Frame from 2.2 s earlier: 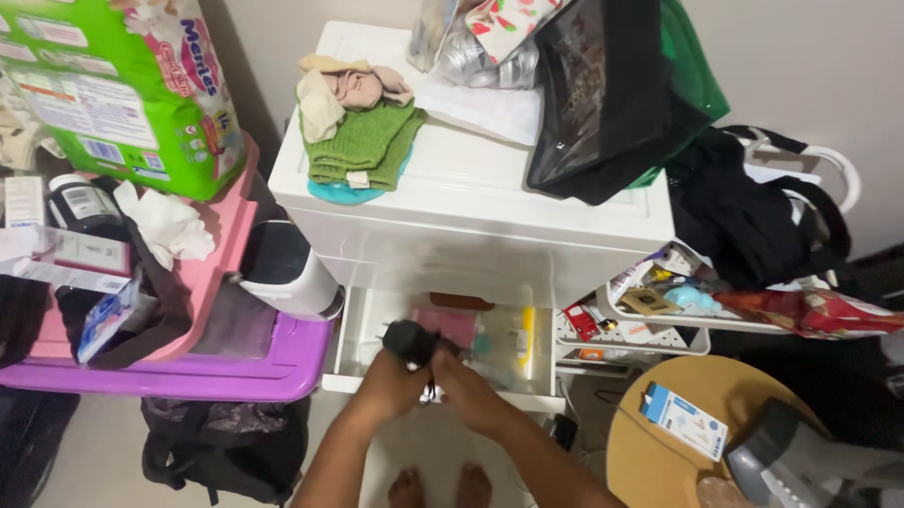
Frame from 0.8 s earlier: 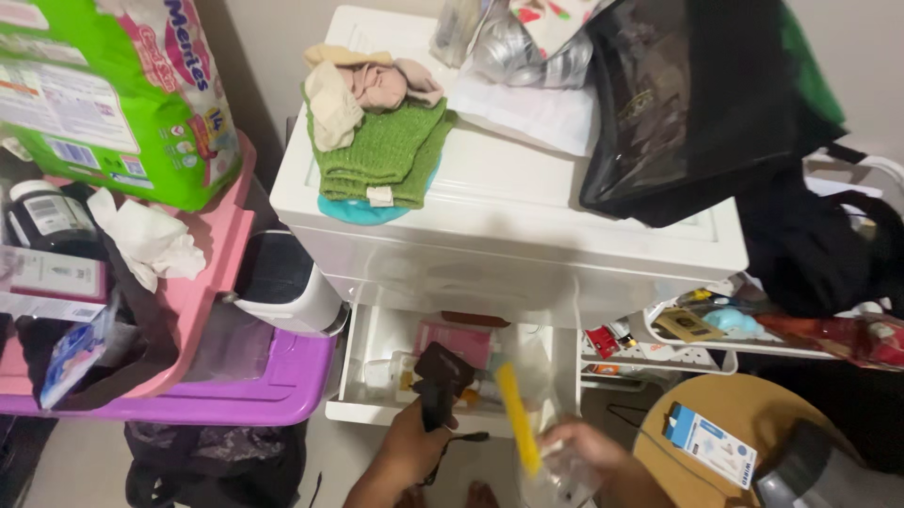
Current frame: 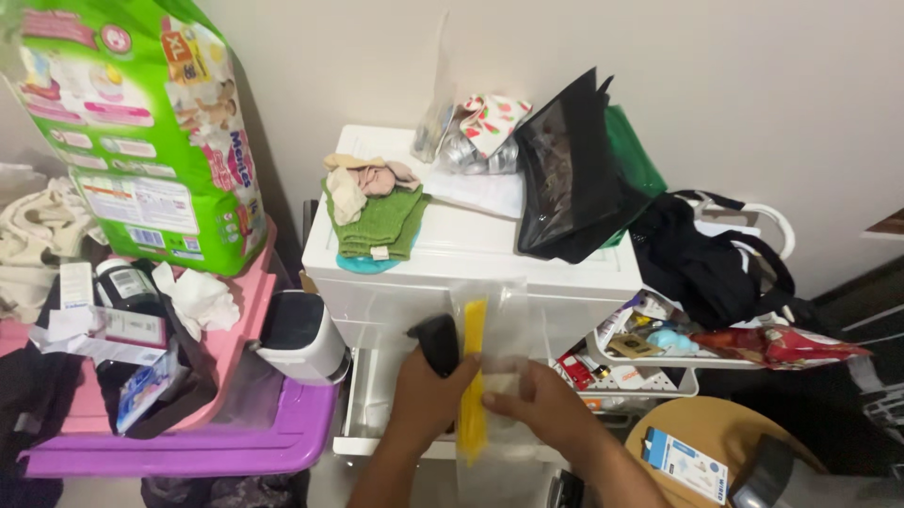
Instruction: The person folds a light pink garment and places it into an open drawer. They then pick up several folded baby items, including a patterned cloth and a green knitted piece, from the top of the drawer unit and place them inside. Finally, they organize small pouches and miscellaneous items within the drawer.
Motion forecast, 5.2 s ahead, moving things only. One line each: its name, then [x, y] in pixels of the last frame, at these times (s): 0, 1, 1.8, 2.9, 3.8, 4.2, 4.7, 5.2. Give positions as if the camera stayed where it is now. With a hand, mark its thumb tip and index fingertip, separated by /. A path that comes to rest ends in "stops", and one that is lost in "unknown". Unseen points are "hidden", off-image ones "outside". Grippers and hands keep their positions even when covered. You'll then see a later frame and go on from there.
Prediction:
black power adapter with cable: [438, 346] [402, 131] [393, 173] [387, 167] stops
clear zip bag with yellow strip: [487, 381] [442, 192] [440, 178] stops
white plastic drawer: [395, 313] [395, 313] [395, 313] [469, 327] [475, 378] [474, 383] [459, 383] [459, 383]
green knitted gloves: [379, 226] [379, 226] [379, 226] [379, 226] [379, 226] [379, 226] [379, 226] [332, 213]
beige and pale pink socks: [364, 183] [364, 183] [364, 183] [364, 183] [364, 183] [364, 183] [364, 183] [345, 172]
left hand: [478, 358]/[461, 366] [411, 149]/[399, 144] [389, 144]/[388, 144] [391, 278]/[365, 255] [402, 263]/[402, 223] [398, 261]/[396, 220] [375, 255]/[380, 216] [376, 256]/[373, 228]
right hand: [489, 401]/[485, 374] [430, 150]/[453, 102] [462, 274]/[463, 255] [508, 355]/[484, 356] [511, 402]/[478, 396] [509, 410]/[477, 407] [451, 406]/[448, 409] [346, 213]/[341, 197]

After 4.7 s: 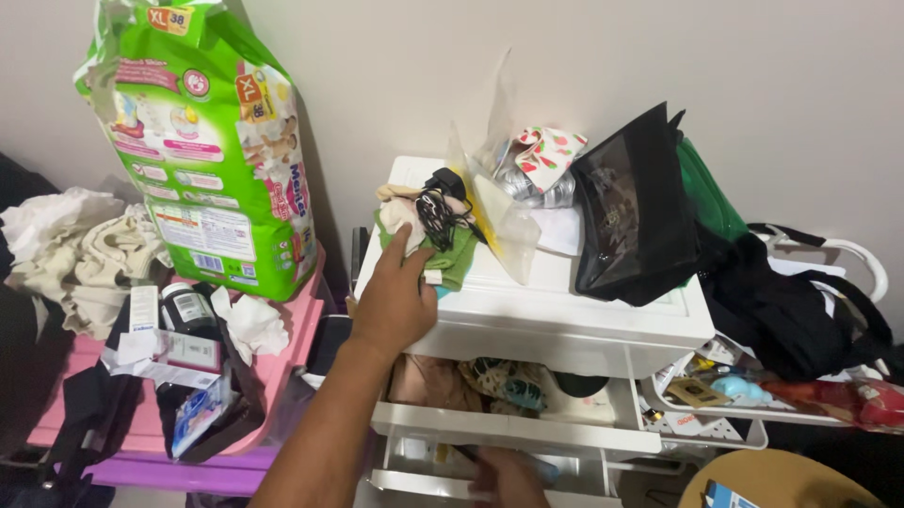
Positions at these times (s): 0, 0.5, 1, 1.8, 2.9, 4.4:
green knitted gloves: [448, 255] [388, 260] [393, 254] [369, 271] [539, 320] [453, 379]
flat turquoise piece: [442, 289] [442, 289] [442, 289] [373, 316] hidden hidden
beige and pale pink socks: [401, 212] [394, 212] [401, 206] [420, 210] [410, 234] [410, 234]
left hand: [424, 291]/[430, 253] [425, 292]/[423, 264] [420, 263]/[381, 261] [362, 249]/[353, 252] [514, 351]/[511, 314] [499, 445]/[490, 406]
right hand: [490, 440]/[487, 443] [399, 250]/[394, 233] [429, 234]/[429, 219] [438, 237]/[438, 225] [553, 338]/[544, 318] [480, 374]/[493, 373]

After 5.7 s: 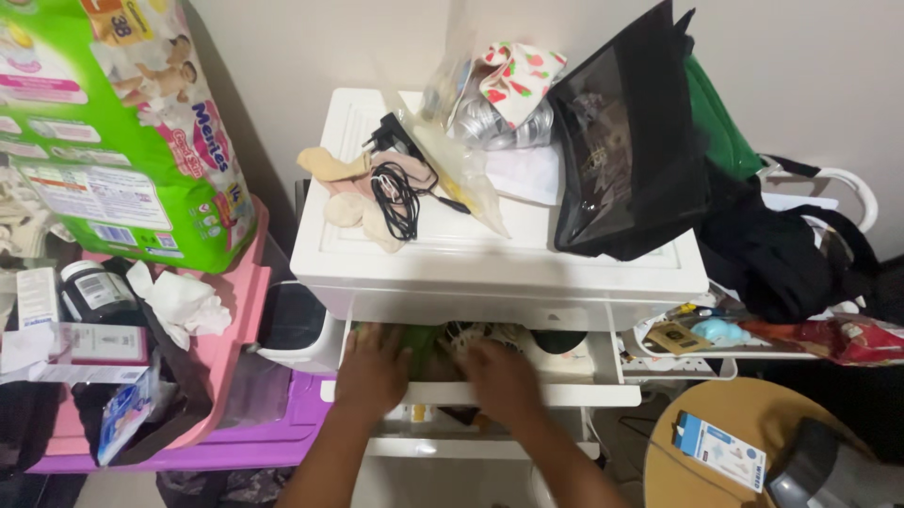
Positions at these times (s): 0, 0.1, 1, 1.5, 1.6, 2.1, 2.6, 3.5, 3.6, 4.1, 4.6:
white plastic drawer: [480, 378] [481, 382] [482, 325] [485, 319] [487, 321] [483, 295] stops
left hand: [403, 356]/[393, 325] [393, 366]/[379, 333] [328, 309]/[342, 305] [322, 310]/[336, 295] [322, 305]/[341, 291] [340, 211]/[291, 158] [437, 217]/[398, 150] [432, 400]/[417, 378] [436, 395]/[417, 371] [450, 387]/[435, 373] [446, 385]/[447, 359]
right hand: [466, 362]/[474, 356] [519, 370]/[525, 356] [649, 323]/[617, 308] [658, 321]/[632, 299] [660, 323]/[634, 303] [815, 291]/[816, 272] [734, 199]/[747, 194] [501, 398]/[508, 372] [499, 389]/[501, 358] [484, 371]/[483, 357] [482, 377]/[477, 358]

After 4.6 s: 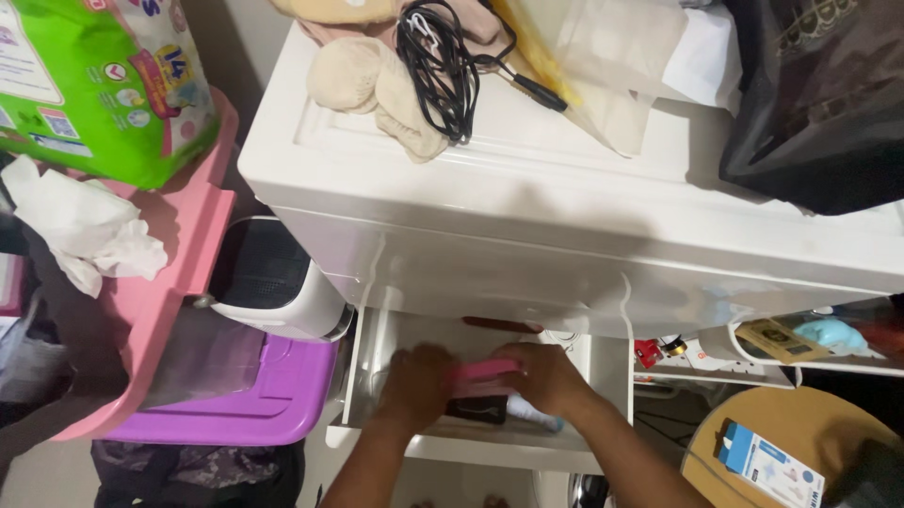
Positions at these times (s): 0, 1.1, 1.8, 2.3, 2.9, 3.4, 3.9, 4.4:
small dark brown pouch: [477, 408] [465, 335] [438, 323] [436, 323] [432, 336] stops
pink packet: [480, 373] [409, 315] [390, 325] stops
white and yellow wipes pack: [442, 412] [442, 412] [442, 412] [442, 412] [442, 412] [454, 399] [427, 364] [439, 347]
small teal box: [518, 384] [518, 384] [518, 384] [518, 384] [499, 382] [542, 378] [552, 384] [514, 372]
left hand: [448, 385]/[453, 351] [408, 336]/[388, 296] [429, 367]/[420, 338] [438, 379]/[431, 343] [447, 385]/[443, 368] [444, 394]/[435, 372] [408, 373]/[400, 352] [456, 372]/[443, 343]
right hand: [499, 380]/[493, 353] [476, 338]/[472, 320] [449, 325]/[455, 312] [508, 327]/[524, 314] [500, 377]/[495, 360] [543, 374]/[544, 363] [554, 381]/[553, 370] [519, 373]/[515, 358]

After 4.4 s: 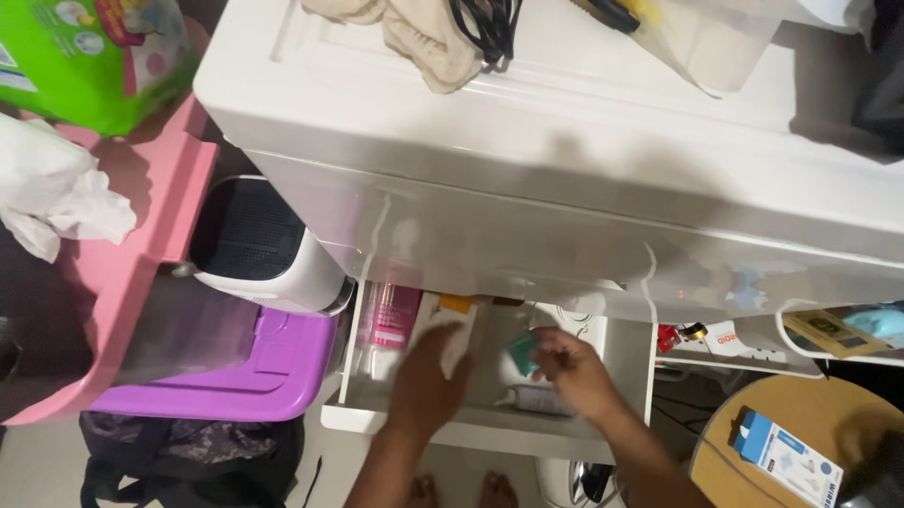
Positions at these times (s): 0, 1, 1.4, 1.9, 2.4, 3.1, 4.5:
white and yellow wipes pack: [446, 327] [445, 334] [445, 338] [391, 326] [405, 317] [398, 307] [412, 331]
small teal box: [524, 353] hidden hidden hidden hidden [391, 314] hidden
small pale blue nozzle bottle: [538, 399] [518, 377] [488, 369] [439, 325] [474, 335] [437, 338] [450, 322]
white charger with cable: [568, 317] [568, 317] [568, 317] [568, 317] [568, 317] [568, 317] [574, 351]
left hand: [464, 354]/[451, 322] [404, 338]/[397, 326] [426, 344]/[415, 323] [364, 354]/[360, 334] [399, 357]/[393, 336] [403, 347]/[408, 317] [460, 374]/[473, 338]
right hand: [532, 355]/[527, 339] [517, 389]/[517, 358] [467, 348]/[474, 340] [413, 301]/[421, 298] [465, 306]/[481, 281] [435, 324]/[457, 314] [577, 357]/[578, 332]

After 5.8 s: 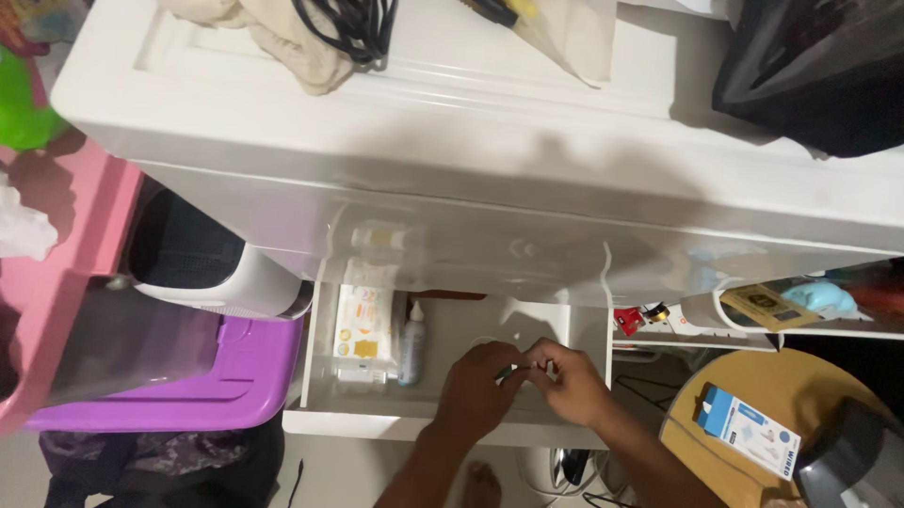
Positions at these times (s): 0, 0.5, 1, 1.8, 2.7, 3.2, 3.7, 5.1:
small teal box: [504, 374] [487, 364] hidden hidden [457, 358] outside hidden hidden
white charger with cable: [541, 367] [519, 361] [507, 362] [520, 340] stops
left hand: [524, 375]/[524, 361] [507, 367]/[505, 353] [477, 381]/[467, 367] [503, 362]/[495, 337] [444, 368]/[456, 356] [132, 358]/[131, 295] outside outside
right hand: [529, 372]/[530, 366] [531, 365]/[534, 361] [526, 380]/[525, 365] [517, 359]/[538, 323] [486, 369]/[478, 346] [367, 373]/[365, 350] [387, 429]/[387, 407] [661, 427]/[635, 355]

